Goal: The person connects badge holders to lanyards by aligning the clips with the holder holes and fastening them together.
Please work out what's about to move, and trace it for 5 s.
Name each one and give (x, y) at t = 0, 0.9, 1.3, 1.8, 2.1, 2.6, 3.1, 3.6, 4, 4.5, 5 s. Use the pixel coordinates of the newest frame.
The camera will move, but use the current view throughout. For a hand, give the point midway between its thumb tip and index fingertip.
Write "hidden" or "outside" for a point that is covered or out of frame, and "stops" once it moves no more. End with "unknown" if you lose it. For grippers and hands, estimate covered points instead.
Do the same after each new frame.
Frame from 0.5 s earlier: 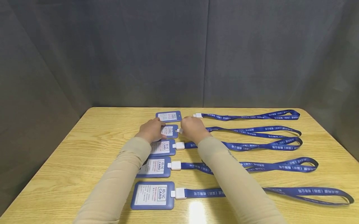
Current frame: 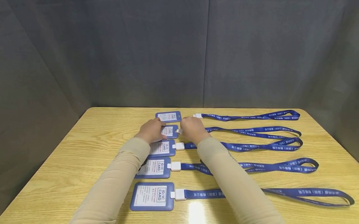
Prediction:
blue ID badge holder: (168, 132) (170, 132) (170, 132) (170, 132) (170, 131) (177, 131) stops
blue lanyard with white clip: (241, 131) (240, 130) (241, 130) (241, 130) (242, 130) (254, 129) stops
blue ID badge holder: (168, 117) (168, 117) (168, 117) (168, 117) (168, 117) (168, 117) (169, 117) (173, 117) (178, 118) (181, 118) (182, 119)
left hand: (167, 130) (170, 130) (170, 131) (170, 130) (169, 129) (164, 117) (168, 117) (172, 117) (176, 118) stops
right hand: (182, 130) (181, 129) (182, 129) (183, 130) (182, 130) (197, 118) (201, 116) (200, 116) stops

